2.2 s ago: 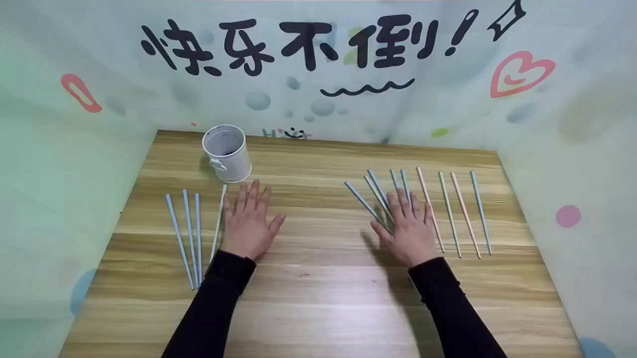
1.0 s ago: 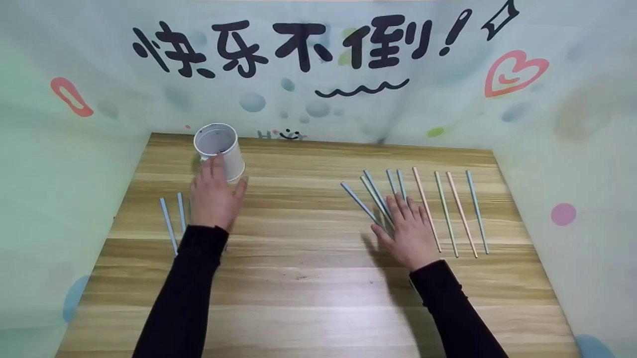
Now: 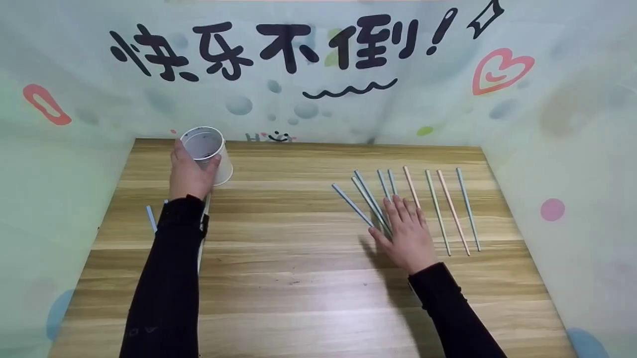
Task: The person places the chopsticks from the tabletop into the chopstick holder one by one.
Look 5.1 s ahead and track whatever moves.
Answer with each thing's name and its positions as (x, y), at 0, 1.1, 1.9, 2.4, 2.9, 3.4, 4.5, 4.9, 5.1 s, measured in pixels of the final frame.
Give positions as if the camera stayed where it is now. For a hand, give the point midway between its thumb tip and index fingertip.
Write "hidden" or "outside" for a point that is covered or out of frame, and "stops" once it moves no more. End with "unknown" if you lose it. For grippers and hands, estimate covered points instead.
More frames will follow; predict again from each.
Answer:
white cylindrical chopstick holder: (207, 155) (259, 186) (310, 218) (316, 225) stops
left hand: (195, 140) (251, 174) (302, 206) (308, 214) stops

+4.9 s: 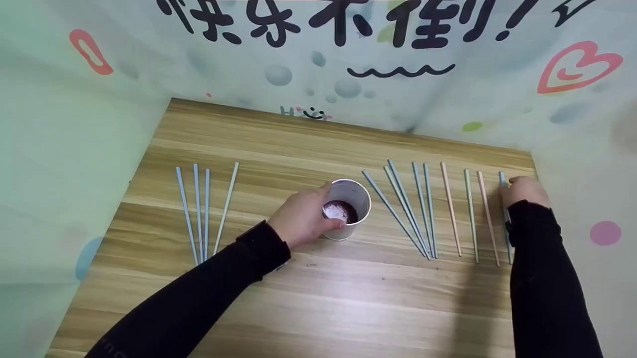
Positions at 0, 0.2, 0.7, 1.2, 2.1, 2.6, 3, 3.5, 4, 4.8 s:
blue chopstick: (506, 216) (504, 214) (501, 214) (503, 212) (548, 172) (529, 137) (503, 134) (464, 138) (427, 141) (397, 163)
right hand: (504, 177) (501, 183) (504, 177) (501, 174) (568, 115) (567, 82) (547, 74) (506, 76) (463, 80) (422, 107)

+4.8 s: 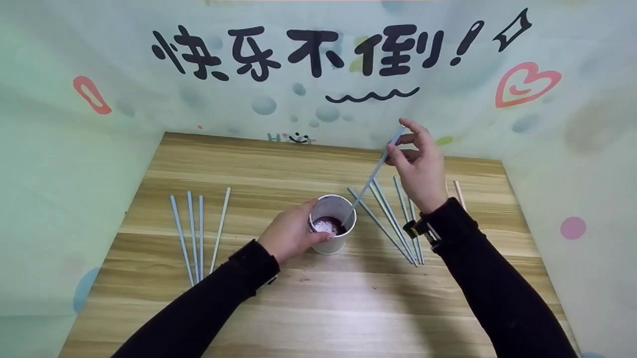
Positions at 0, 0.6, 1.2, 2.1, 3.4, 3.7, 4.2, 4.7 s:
blue chopstick: (373, 176) (361, 188) (357, 193) (350, 196) stops
right hand: (392, 126) (377, 140) (367, 152) (362, 159) (450, 162) (466, 175) (464, 180) (460, 181)

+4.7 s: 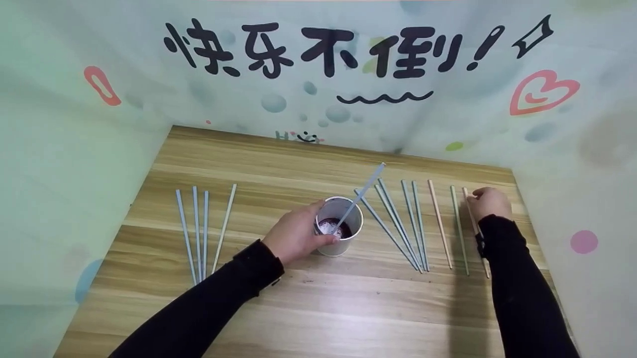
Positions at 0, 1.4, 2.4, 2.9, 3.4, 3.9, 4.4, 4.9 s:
pink chopstick: (476, 231) (471, 229) (493, 217) (496, 200) (479, 192) (450, 191) (427, 181) (413, 173)
right hand: (469, 189) (465, 191) (490, 169) (501, 151) (488, 144) (464, 140) (446, 131) (433, 122)

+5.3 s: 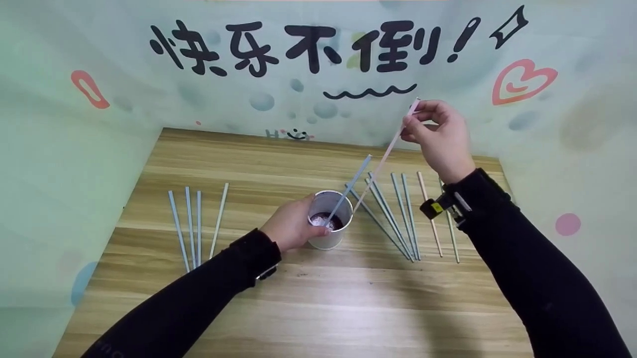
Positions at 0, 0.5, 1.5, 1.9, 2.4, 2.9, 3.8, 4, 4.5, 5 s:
pink chopstick: (385, 157) (375, 167) (358, 188) (351, 191) stops
right hand: (405, 107) (394, 122) (372, 153) (365, 159) (361, 161) (379, 162) (443, 162) (448, 167) (449, 176) (443, 178)

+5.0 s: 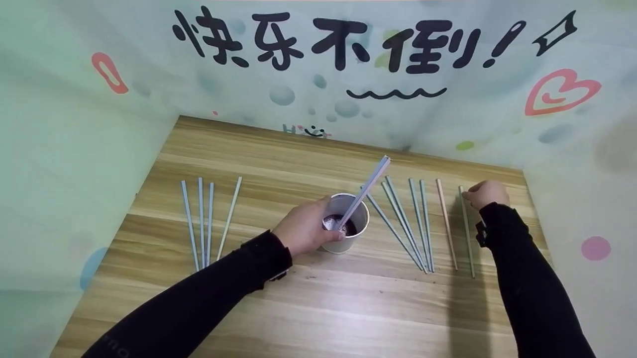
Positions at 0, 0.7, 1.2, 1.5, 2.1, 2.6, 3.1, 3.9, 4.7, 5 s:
pale green chopstick: (467, 231) (466, 230) (469, 232) (471, 230) (484, 210) (482, 202) (472, 190) (441, 171) (414, 158) (406, 156)
right hand: (464, 188) (459, 189) (461, 188) (463, 185) (485, 163) (487, 150) (484, 138) (462, 119) (434, 107) (427, 107)

